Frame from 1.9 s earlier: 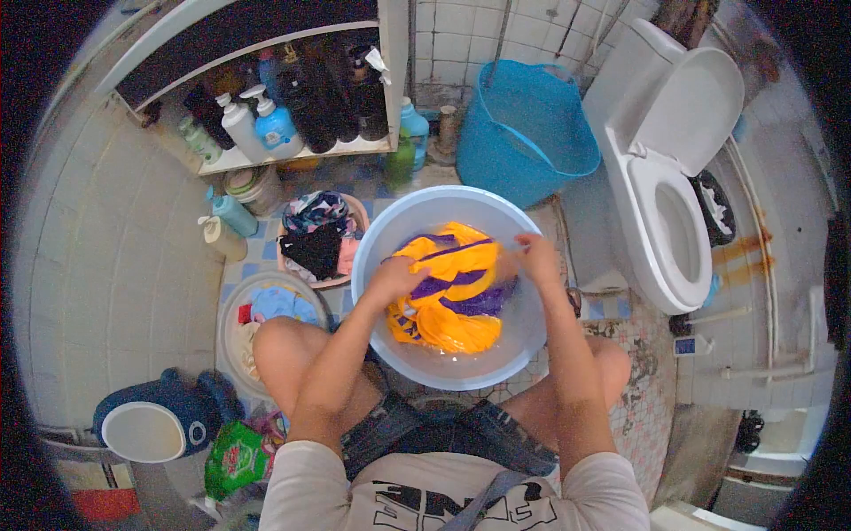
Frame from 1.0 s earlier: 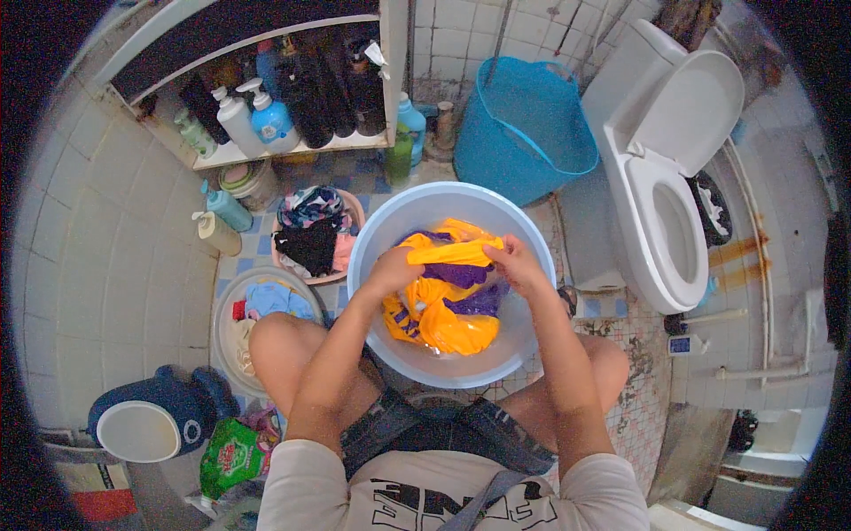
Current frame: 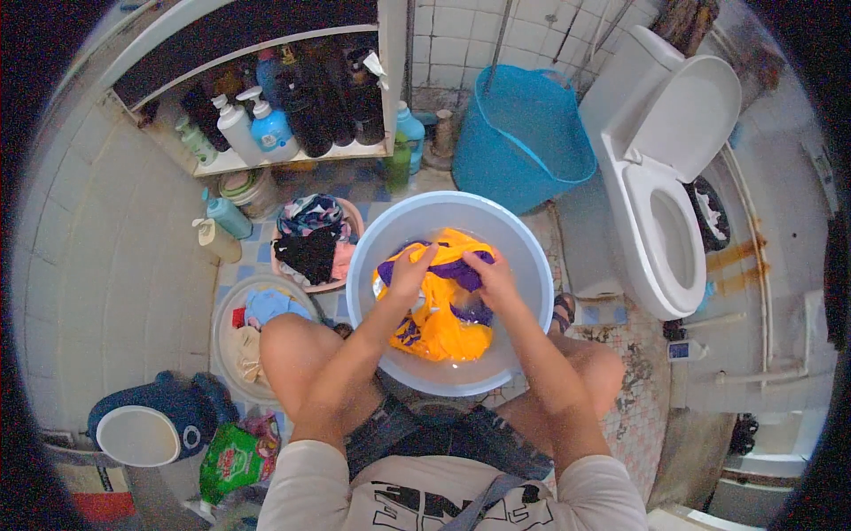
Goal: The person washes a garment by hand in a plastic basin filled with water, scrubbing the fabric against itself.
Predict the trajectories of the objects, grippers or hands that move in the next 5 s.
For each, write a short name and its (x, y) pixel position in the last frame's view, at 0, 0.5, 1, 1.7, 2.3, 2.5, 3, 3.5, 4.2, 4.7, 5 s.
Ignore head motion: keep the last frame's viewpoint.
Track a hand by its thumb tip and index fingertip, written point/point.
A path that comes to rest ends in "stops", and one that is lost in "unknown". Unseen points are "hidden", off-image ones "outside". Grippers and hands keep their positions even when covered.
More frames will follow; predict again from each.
left hand: (431, 247)/(430, 248) (432, 246)/(440, 249) (438, 249)/(451, 247) (456, 252)/(464, 259) (449, 257)/(463, 258) (445, 257)/(446, 255) (499, 301)/(493, 250) (461, 252)/(462, 245) (475, 262)/(479, 259) (470, 267)/(475, 261) (469, 268)/(477, 269)
right hand: (467, 253)/(467, 243) (445, 282)/(450, 264) (442, 278)/(445, 256) (461, 269)/(468, 252) (459, 273)/(463, 249) (500, 250)/(494, 246) (505, 234)/(493, 235) (473, 299)/(475, 280) (476, 271)/(475, 245) (480, 263)/(482, 251) (489, 257)/(488, 245)

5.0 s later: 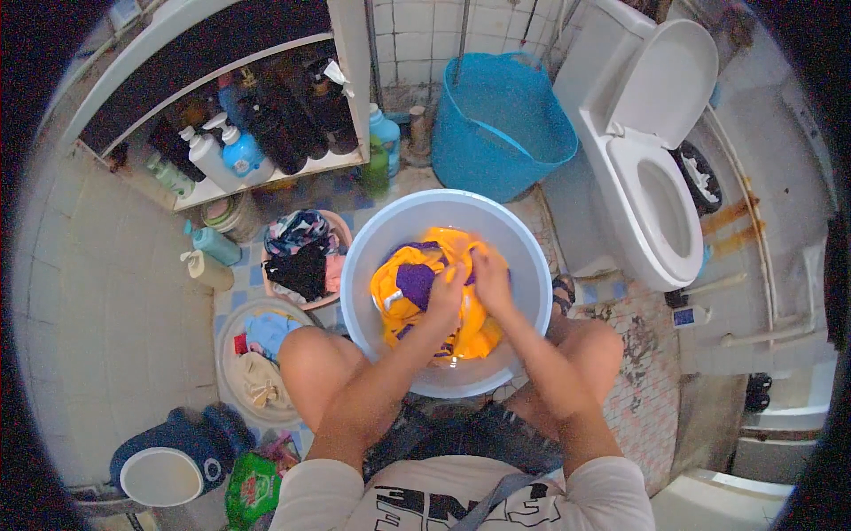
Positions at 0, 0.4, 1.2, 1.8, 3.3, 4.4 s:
left hand: (457, 265)/(465, 264) (456, 265)/(471, 264) (447, 273)/(458, 270) (455, 312)/(448, 290) (424, 262)/(429, 252) (427, 258)/(437, 253)
right hand: (474, 252)/(472, 239) (466, 265)/(465, 247) (440, 299)/(434, 274) (464, 309)/(470, 289) (457, 274)/(460, 262) (429, 296)/(433, 268)

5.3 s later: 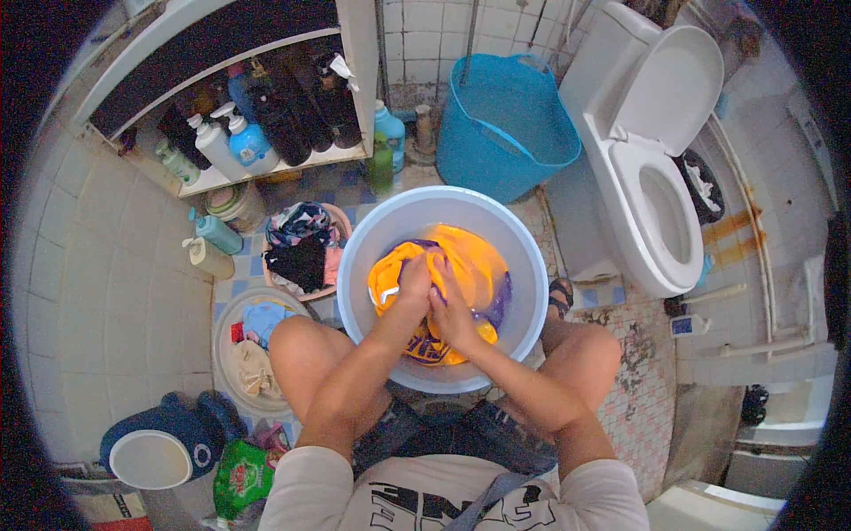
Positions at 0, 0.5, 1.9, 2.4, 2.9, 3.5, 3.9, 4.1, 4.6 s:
left hand: (434, 252)/(445, 251) (479, 282)/(475, 262) (441, 264)/(453, 262) (452, 267)/(460, 263) (460, 267)/(461, 265) (427, 242)/(434, 240) (460, 265)/(463, 259) (438, 255)/(443, 242) (435, 251)/(442, 245)
right hand: (435, 286)/(439, 262) (513, 223)/(487, 231) (459, 264)/(462, 240) (473, 257)/(476, 235) (493, 240)/(488, 234) (468, 272)/(472, 257) (471, 262)/(484, 241) (444, 285)/(435, 261) (443, 289)/(441, 266)

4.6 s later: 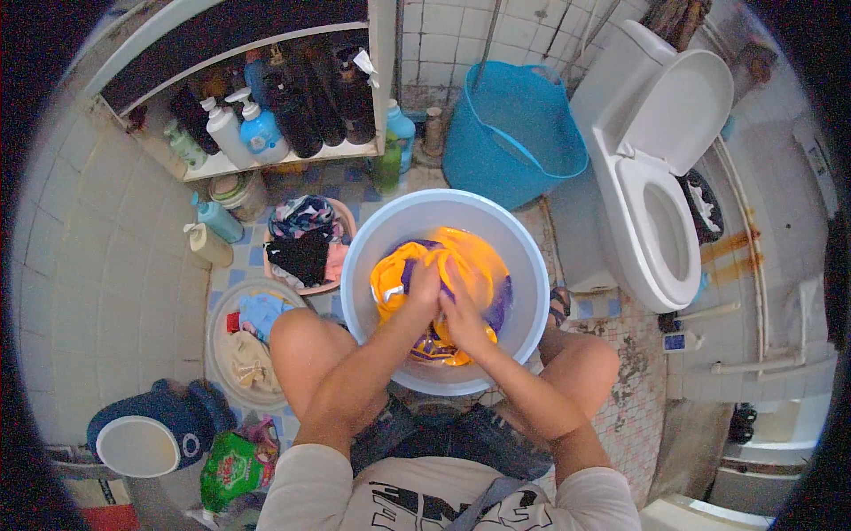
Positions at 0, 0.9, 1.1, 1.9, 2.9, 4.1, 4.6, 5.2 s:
left hand: (438, 253)/(445, 247) (456, 267)/(465, 262) (459, 272)/(463, 265) (475, 295)/(473, 269) (456, 258)/(461, 250) (443, 261)/(459, 259) (456, 277)/(469, 281) (452, 257)/(464, 261)
right hand: (445, 291)/(444, 268) (459, 275)/(465, 247) (476, 263)/(484, 240) (489, 250)/(480, 250) (460, 274)/(465, 247) (460, 278)/(462, 252) (476, 260)/(473, 243) (496, 240)/(475, 241)

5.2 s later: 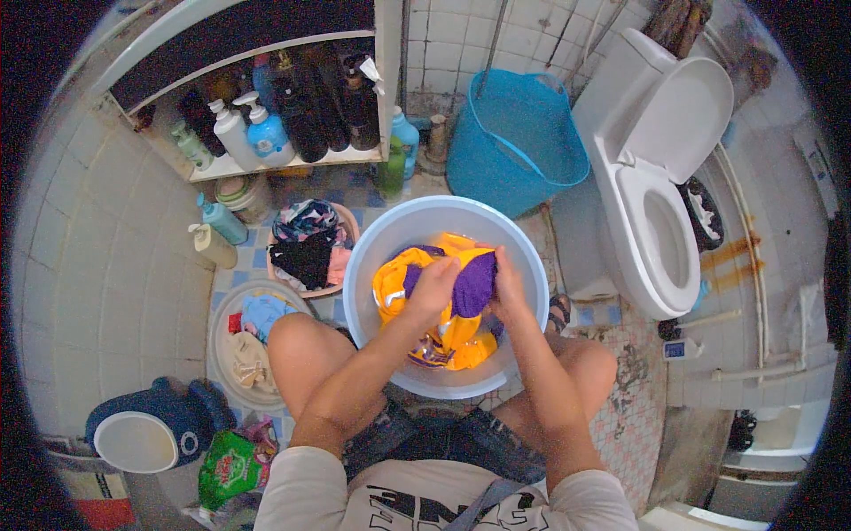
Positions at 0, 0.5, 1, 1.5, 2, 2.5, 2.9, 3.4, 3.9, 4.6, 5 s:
left hand: (457, 262)/(468, 267) (460, 259)/(468, 264) (465, 268)/(477, 268) (451, 272)/(457, 268) (454, 273)/(464, 268) (480, 298)/(465, 278) (447, 259)/(459, 263) (455, 270)/(467, 269) (453, 261)/(455, 257) (450, 265)/(460, 263) (449, 270)/(460, 270)
right hand: (501, 246)/(480, 247) (496, 247)/(496, 243) (483, 261)/(486, 242) (455, 279)/(454, 260) (452, 287)/(448, 265) (530, 236)/(513, 237) (461, 279)/(458, 273) (463, 276)/(465, 274) (481, 258)/(470, 258) (459, 280)/(458, 260) (463, 273)/(461, 256)

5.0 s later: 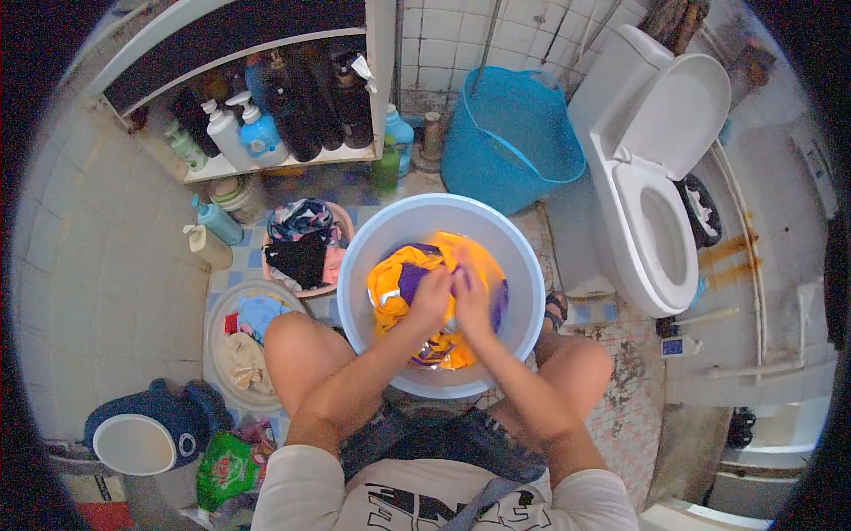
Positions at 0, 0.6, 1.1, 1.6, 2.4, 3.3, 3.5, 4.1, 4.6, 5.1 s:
left hand: (444, 270)/(456, 269) (454, 275)/(462, 275) (439, 270)/(445, 263) (437, 270)/(448, 270) (415, 300)/(434, 273) (452, 298)/(446, 278) (444, 256)/(449, 248) (441, 260)/(454, 258) (464, 276)/(473, 269) (457, 272)/(466, 268)
right hand: (459, 272)/(457, 255) (464, 274)/(462, 258) (442, 289)/(439, 269) (443, 292)/(438, 275) (449, 316)/(452, 307) (483, 296)/(485, 277) (463, 282)/(472, 271) (451, 288)/(453, 264) (479, 264)/(481, 246) (472, 271)/(475, 251)

